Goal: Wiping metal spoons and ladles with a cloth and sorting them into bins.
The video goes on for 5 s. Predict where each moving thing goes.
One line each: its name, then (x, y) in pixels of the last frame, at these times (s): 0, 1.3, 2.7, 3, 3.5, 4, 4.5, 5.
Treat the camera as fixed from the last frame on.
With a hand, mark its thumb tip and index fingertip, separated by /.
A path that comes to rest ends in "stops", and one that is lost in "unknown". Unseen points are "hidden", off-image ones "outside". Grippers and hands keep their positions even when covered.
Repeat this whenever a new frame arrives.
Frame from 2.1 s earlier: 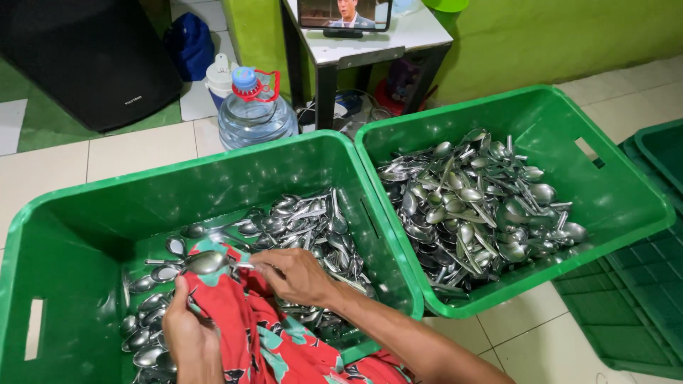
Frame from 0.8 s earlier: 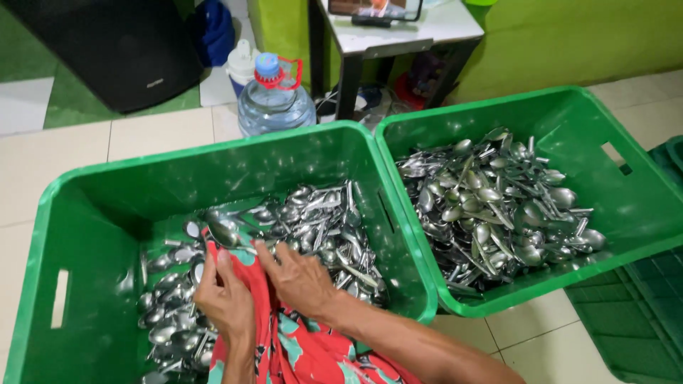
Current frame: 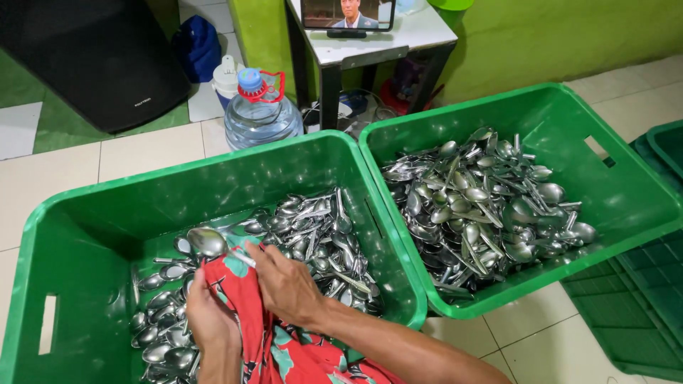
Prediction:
red floral cloth: (267, 336) (256, 347) (268, 330) (268, 325) (272, 331) (271, 346) (267, 351) (262, 340)
metal spoon: (224, 250) (181, 266) (198, 258) (201, 252) (204, 256) (206, 254) (209, 254) (216, 252)
left hand: (202, 271)/(221, 261) (185, 273)/(202, 281) (199, 263)/(219, 275) (204, 260)/(218, 276) (206, 265)/(219, 266) (208, 262)/(222, 271) (221, 259)/(241, 263) (228, 261)/(240, 278)
right hand: (264, 269)/(248, 242) (225, 309)/(219, 282) (274, 286)/(270, 291) (274, 270)/(254, 284) (281, 272)/(284, 289) (250, 308)/(271, 310) (255, 301)/(265, 318) (263, 300)/(269, 314)

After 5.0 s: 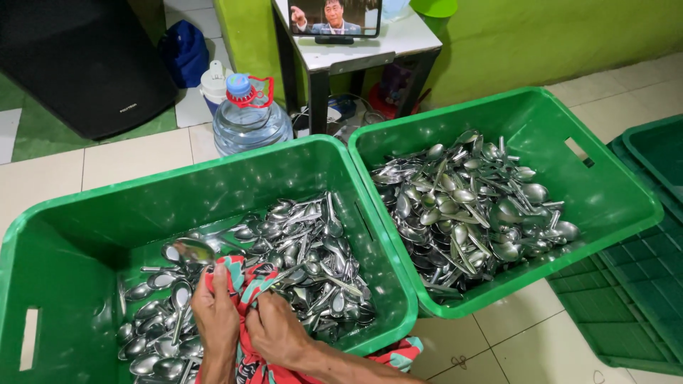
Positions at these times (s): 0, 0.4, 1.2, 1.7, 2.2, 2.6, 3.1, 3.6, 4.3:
red floral cloth: (254, 347) (279, 342) (288, 340) (280, 337) (286, 331) (271, 320) (259, 332) (241, 330) (256, 337)
metal spoon: (206, 259) (240, 246) (276, 229) (259, 247) (293, 212) (282, 216) (231, 271) (243, 265) (237, 288)
left hand: (218, 268)/(230, 285) (242, 266)/(252, 278) (271, 273)/(269, 295) (245, 266)/(252, 266) (271, 276)/(276, 290) (223, 272)/(241, 264) (210, 293)/(225, 287) (171, 318)/(176, 296) (187, 279)/(193, 281)
right hand: (254, 307)/(260, 320) (261, 243)/(258, 228) (261, 236)/(254, 257) (260, 241)/(268, 262) (285, 221)/(298, 241) (279, 228)/(271, 235) (249, 272)/(248, 265) (261, 265)/(265, 271) (264, 288)/(248, 284)

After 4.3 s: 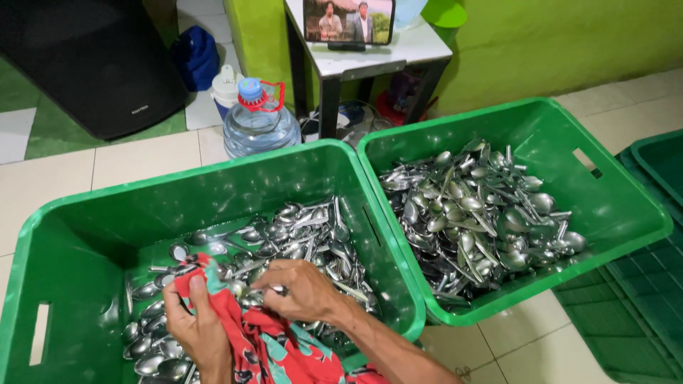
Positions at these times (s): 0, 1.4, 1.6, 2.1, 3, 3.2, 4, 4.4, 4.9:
red floral cloth: (261, 339) (266, 326) (263, 327) (259, 326) (264, 334) (255, 322) (285, 339) (294, 339) (281, 334)
metal spoon: (243, 289) (233, 267) (237, 264) (236, 266) (229, 259) (244, 249) (262, 252) (285, 236) (291, 242)
left hand: (195, 280)/(200, 282) (204, 279)/(226, 282) (203, 280)/(222, 269) (200, 282)/(211, 272) (212, 276)/(220, 268) (191, 280)/(211, 293) (261, 276)/(268, 284) (280, 276)/(290, 275) (252, 276)/(252, 272)
right hand: (271, 290)/(254, 286) (249, 277)/(260, 285) (252, 271)/(266, 283) (255, 272)/(267, 281) (255, 269)/(263, 277) (277, 261)/(264, 258) (259, 249)/(262, 249) (280, 223)/(281, 240) (300, 214)/(300, 229)

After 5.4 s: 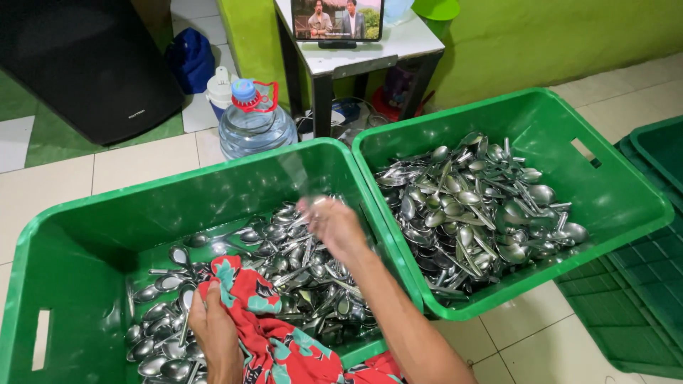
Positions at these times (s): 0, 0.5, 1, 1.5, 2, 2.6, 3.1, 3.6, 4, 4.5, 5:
metal spoon: hidden hidden hidden hidden hidden (296, 203) (248, 258) (244, 278) (250, 278) (242, 285) (241, 261)
left hand: (214, 283)/(194, 291) (205, 286)/(189, 293) (204, 288)/(189, 293) (209, 286)/(192, 292) (210, 286)/(195, 289) (214, 283)/(198, 287) (199, 292)/(197, 299) (190, 292)/(201, 286) (195, 289)/(198, 288) (192, 290)/(195, 289) (223, 279)/(232, 274)
right hand: (313, 203)/(304, 201) (331, 189)/(319, 196) (343, 298)/(341, 283) (340, 282)/(348, 281) (321, 243)/(318, 253) (312, 229)/(311, 235) (284, 251)/(297, 268) (277, 270)/(292, 278) (281, 267)/(296, 277) (270, 273)/(293, 276) (264, 275)/(272, 286)

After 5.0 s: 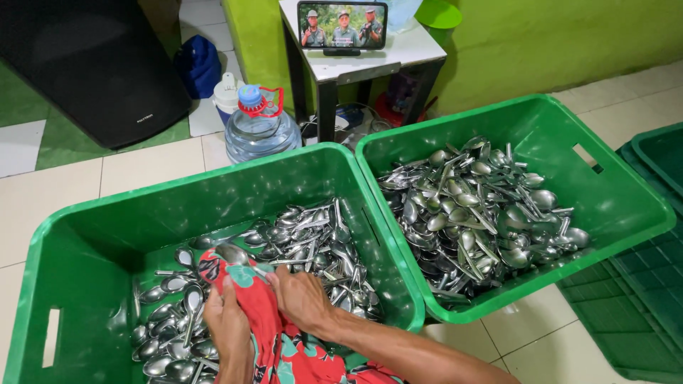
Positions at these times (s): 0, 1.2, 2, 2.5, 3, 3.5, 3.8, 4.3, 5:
red floral cloth: (272, 336) (282, 337) (285, 336) (283, 346) (287, 352) (294, 348) (296, 348) (277, 335) (278, 341)
metal spoon: (245, 262) (271, 253) (265, 255) (255, 265) (267, 266) (278, 255) (297, 244) (267, 216) (185, 269)
left hand: (227, 280)/(237, 276) (229, 278)/(243, 270) (227, 279)/(245, 274) (254, 269)/(265, 267) (257, 271)/(261, 295) (281, 279)/(284, 290) (281, 283)/(282, 303) (229, 285)/(251, 283) (238, 285)/(232, 285)
right hand: (268, 277)/(276, 288) (317, 265)/(293, 251) (296, 271)/(299, 288) (279, 289)/(292, 307) (281, 275)/(290, 273) (282, 233)/(284, 252) (309, 215)/(307, 228) (280, 251)/(282, 247) (269, 297)/(259, 279)

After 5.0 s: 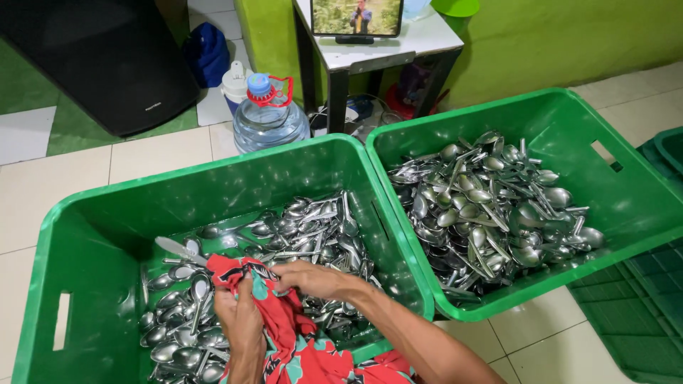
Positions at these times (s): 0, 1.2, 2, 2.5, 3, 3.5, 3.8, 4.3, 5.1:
red floral cloth: (286, 331) (293, 335) (284, 339) (283, 337) (283, 334) (279, 337) (279, 333) (280, 339) (295, 348)
metal spoon: (195, 257) (231, 233) (256, 285) (286, 215) (257, 270) (243, 267) (252, 242) (251, 277) (249, 248)
left hand: (247, 274)/(241, 274) (255, 273)/(259, 265) (201, 281)/(211, 297) (244, 279)/(250, 271) (224, 262)/(226, 259) (223, 263)/(221, 263) (196, 277)/(210, 267) (229, 260)/(235, 271) (259, 267)/(278, 279)
right hand: (278, 288)/(268, 269) (286, 254)/(276, 245) (283, 285)/(284, 299) (311, 242)/(305, 255) (277, 283)/(284, 293) (279, 277)/(285, 287) (287, 266)/(290, 278) (275, 280)/(283, 290) (287, 242)/(285, 239)

